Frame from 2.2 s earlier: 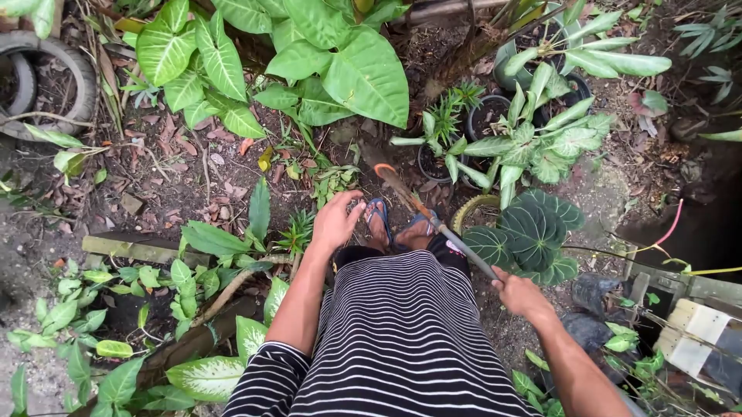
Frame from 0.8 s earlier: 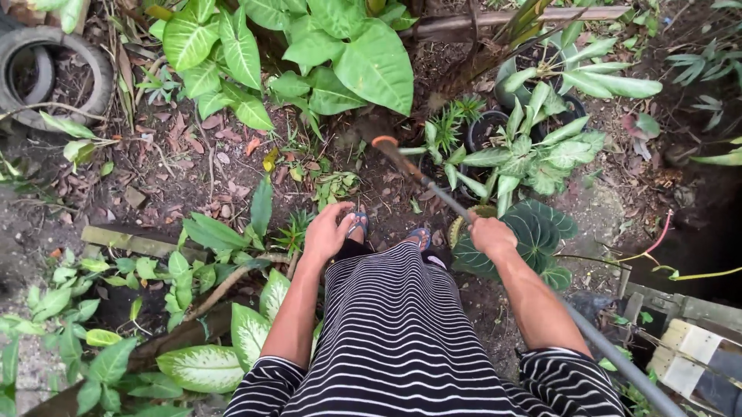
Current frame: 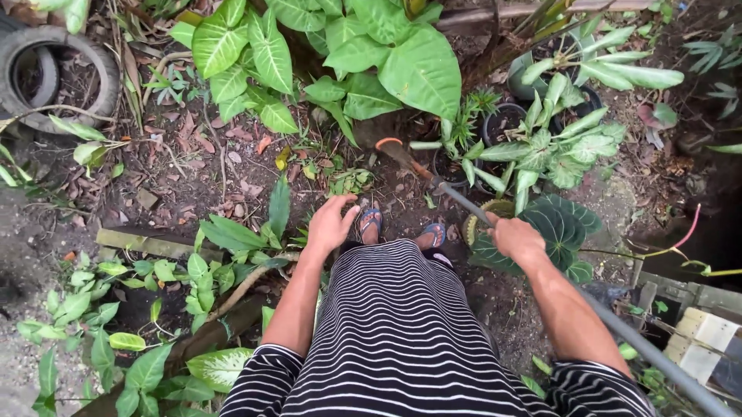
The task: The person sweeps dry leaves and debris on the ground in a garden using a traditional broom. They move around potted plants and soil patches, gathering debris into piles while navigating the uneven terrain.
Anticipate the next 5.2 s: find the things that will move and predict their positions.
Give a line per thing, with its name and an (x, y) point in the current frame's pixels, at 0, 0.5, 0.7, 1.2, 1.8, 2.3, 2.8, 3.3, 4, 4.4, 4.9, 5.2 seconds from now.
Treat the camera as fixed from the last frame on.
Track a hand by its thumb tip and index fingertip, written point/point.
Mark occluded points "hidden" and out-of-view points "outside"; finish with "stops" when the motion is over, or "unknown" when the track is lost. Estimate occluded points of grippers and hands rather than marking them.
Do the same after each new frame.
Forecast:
stick broom with long grey handle: (473, 208) (487, 203) (462, 222) (467, 210) (463, 217) (458, 245) (486, 252) (513, 253) (539, 307) (553, 347) (569, 374) (555, 373)
left hand: (357, 208)/(356, 199) (355, 214)/(353, 204) (348, 224)/(346, 214) (341, 217)/(339, 206) (339, 216)/(337, 206) (352, 216)/(349, 206) (357, 216)/(355, 206) (439, 234)/(453, 213) (501, 281)/(506, 273) (525, 319)/(532, 313) (525, 320)/(527, 323) (495, 293)/(501, 299)
right hand: (490, 238)/(489, 220) (505, 232)/(502, 216) (479, 250)/(479, 244) (492, 237)/(485, 222) (487, 242)/(481, 227) (472, 264)/(467, 252) (506, 281)/(501, 267) (529, 284)/(522, 264) (540, 347)/(546, 341) outside outside outside

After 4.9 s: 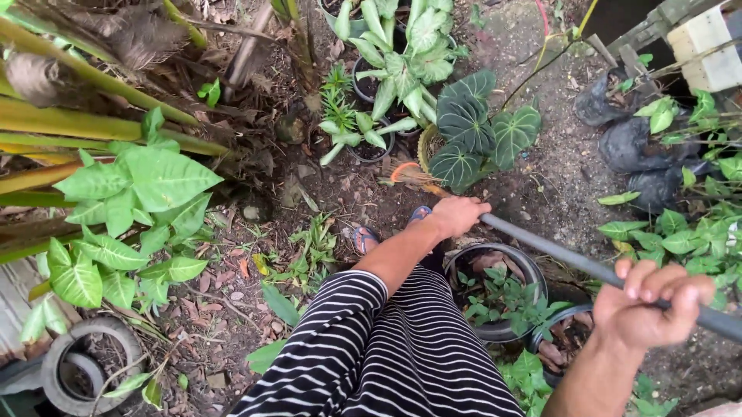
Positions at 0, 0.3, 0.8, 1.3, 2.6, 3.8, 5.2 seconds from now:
stick broom with long grey handle: (527, 237) (516, 249) (483, 237) (512, 255) (457, 255) (492, 287) (443, 230)
left hand: (476, 222)/(481, 221) (443, 221)/(454, 220) (427, 226)/(419, 219) (449, 239)/(460, 235) (385, 237)/(389, 232) (456, 254)/(466, 254) (401, 222)/(406, 210)
right hand: (688, 282)/(667, 306) (668, 311)/(640, 323) (724, 305)/(684, 327) (709, 322)/(672, 338) (528, 267)/(523, 283) (530, 405)/(548, 408) (532, 271)/(537, 285)

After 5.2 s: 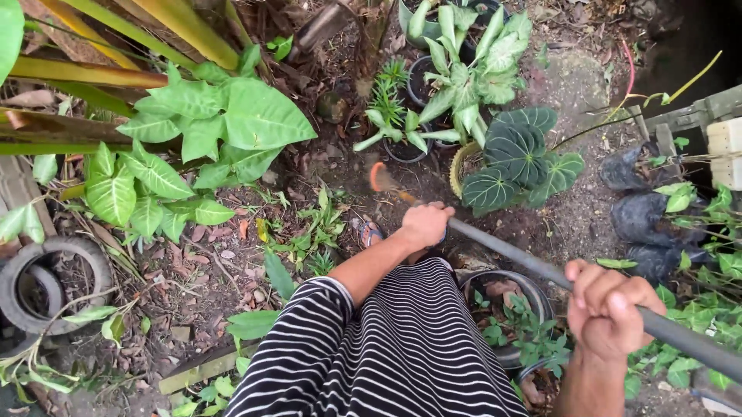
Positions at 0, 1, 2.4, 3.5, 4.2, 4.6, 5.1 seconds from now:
stick broom with long grey handle: (499, 244) (440, 227) (436, 165) (421, 188) (389, 220) (385, 218) (374, 218)
left hand: (443, 226)/(449, 217) (397, 208)/(404, 203) (378, 178)/(379, 172) (347, 218)/(352, 210) (344, 230)/(349, 223) (345, 235)/(349, 217) (334, 240)/(336, 226)
right hand: (612, 305)/(610, 319) (455, 267)/(469, 278) (463, 167)/(476, 174) (454, 166)/(461, 180) (401, 236)/(418, 240) (459, 222)/(468, 237) (371, 236)/(389, 241)

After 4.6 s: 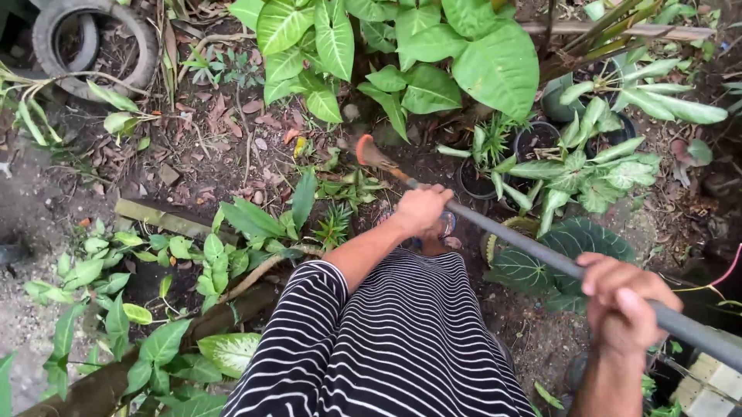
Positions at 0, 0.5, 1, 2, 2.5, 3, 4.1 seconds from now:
stick broom with long grey handle: (504, 234) (471, 224) (514, 202) (525, 222) (435, 239) (430, 170) (352, 142)
left hand: (429, 216)/(443, 205) (398, 210)/(408, 201) (425, 191)/(435, 182) (459, 232)/(461, 229) (412, 247)/(417, 236) (382, 197)/(389, 184) (386, 196)/(375, 192)
right hand: (619, 293)/(613, 309) (502, 241)/(509, 257) (622, 232)/(618, 242) (602, 257)/(627, 261) (447, 283)/(471, 277) (471, 179)/(487, 175) (353, 195)/(368, 193)

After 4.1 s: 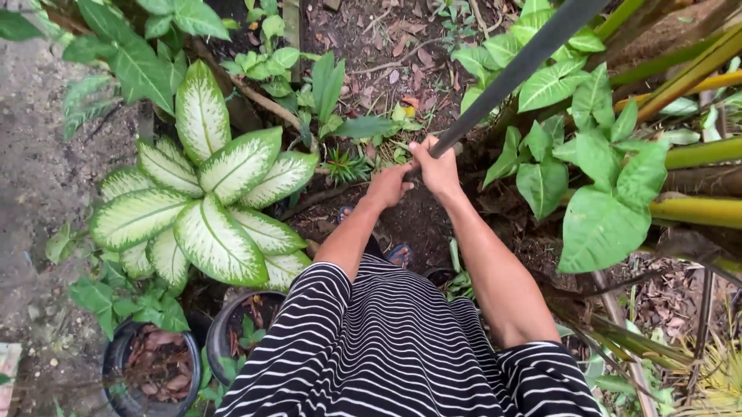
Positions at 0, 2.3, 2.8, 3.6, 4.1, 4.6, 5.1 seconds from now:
stick broom with long grey handle: (458, 130) (454, 48) (411, 106) (393, 84) (401, 89) (410, 81) (423, 81)
left hand: (411, 187)/(410, 176) (415, 95)/(411, 83) (390, 167)/(383, 157) (357, 156)/(353, 146) (358, 167)/(356, 157) (370, 156)/(372, 143) (384, 151)/(384, 138)

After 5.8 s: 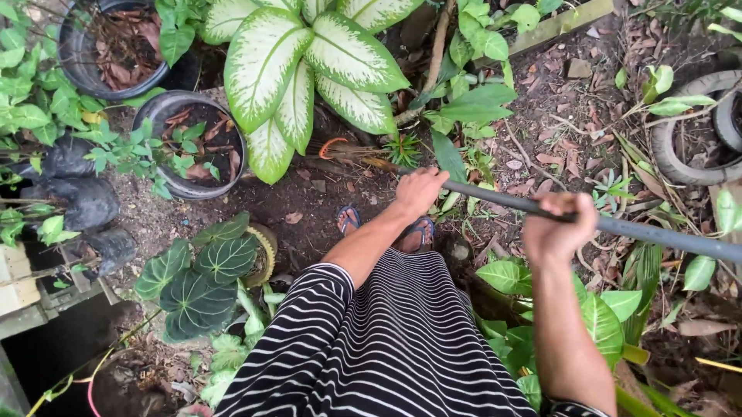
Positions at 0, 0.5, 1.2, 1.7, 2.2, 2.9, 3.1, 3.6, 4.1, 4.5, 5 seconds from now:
stick broom with long grey handle: (510, 200) (540, 232) (540, 234) (562, 234) (636, 224) (589, 158) (603, 133) outside outside outside (720, 71)
left hand: (435, 189)/(440, 187) (476, 215)/(487, 212) (481, 230)/(486, 223) (504, 227)/(509, 222) (564, 207)/(574, 203) (538, 171)/(544, 164) (549, 153)/(555, 145) (669, 92)/(664, 82) (683, 88)/(687, 70) (669, 124)/(669, 104) (599, 136)/(604, 113)
right hand: (582, 193)/(575, 215) (599, 234)/(596, 253) (590, 242)/(589, 257) (600, 239)/(602, 254) (726, 246)/(724, 266) (646, 133)/(656, 162) (670, 93)/(677, 126) outside outside outside outside

